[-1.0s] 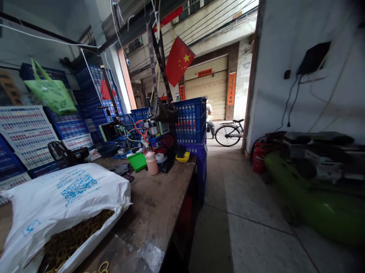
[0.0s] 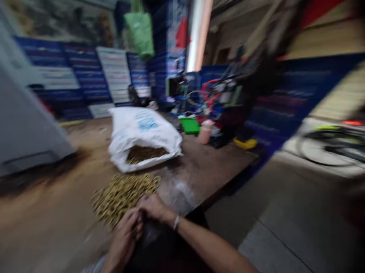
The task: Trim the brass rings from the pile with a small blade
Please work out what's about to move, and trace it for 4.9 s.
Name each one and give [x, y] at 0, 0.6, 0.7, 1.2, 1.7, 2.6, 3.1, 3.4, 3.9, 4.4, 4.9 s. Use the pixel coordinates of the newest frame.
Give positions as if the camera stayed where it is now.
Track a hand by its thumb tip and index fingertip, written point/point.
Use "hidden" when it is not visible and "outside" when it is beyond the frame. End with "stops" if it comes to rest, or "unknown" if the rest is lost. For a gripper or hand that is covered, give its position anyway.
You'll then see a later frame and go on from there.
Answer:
small dark blade: hidden [141, 200] [144, 199] [139, 220] [140, 219] [135, 194] [141, 200] [140, 204] [139, 216] [139, 218] [138, 219]
handful of brass rings: hidden [128, 235] [127, 236] hidden hidden [118, 243] [124, 237] [126, 234] hidden hidden hidden
left hand: [139, 214]/[141, 217] [131, 217]/[133, 222] [130, 217]/[132, 222] [129, 218]/[132, 221] [128, 219]/[131, 224] [118, 225]/[123, 227] [124, 214]/[127, 215] [128, 214]/[131, 218] [127, 216]/[131, 219] [129, 217]/[131, 223] [128, 219]/[130, 224]
right hand: [135, 204]/[138, 213] [133, 208]/[137, 213] [136, 206]/[139, 210] [141, 222]/[139, 225] [141, 220]/[139, 224] [133, 195]/[133, 195] [131, 209]/[133, 208] [130, 211]/[135, 212] [140, 219]/[139, 223] [140, 218]/[140, 222] [138, 221]/[139, 224]

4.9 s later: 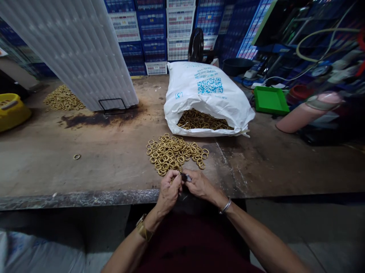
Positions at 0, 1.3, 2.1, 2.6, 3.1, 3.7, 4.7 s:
small dark blade: [186, 178] [188, 163] [190, 168] [189, 171] [185, 177] [183, 166] [189, 171]
left hand: [182, 175]/[180, 179] [174, 173]/[173, 177] [183, 173]/[183, 175] [180, 172]/[181, 174] [181, 175]/[181, 180] [170, 176]/[173, 179] [175, 169]/[176, 170]
right hand: [186, 180]/[186, 182] [184, 162]/[183, 161] [183, 168]/[185, 172] [188, 174]/[185, 174] [187, 178]/[185, 179] [185, 170]/[184, 165] [183, 171]/[183, 171]

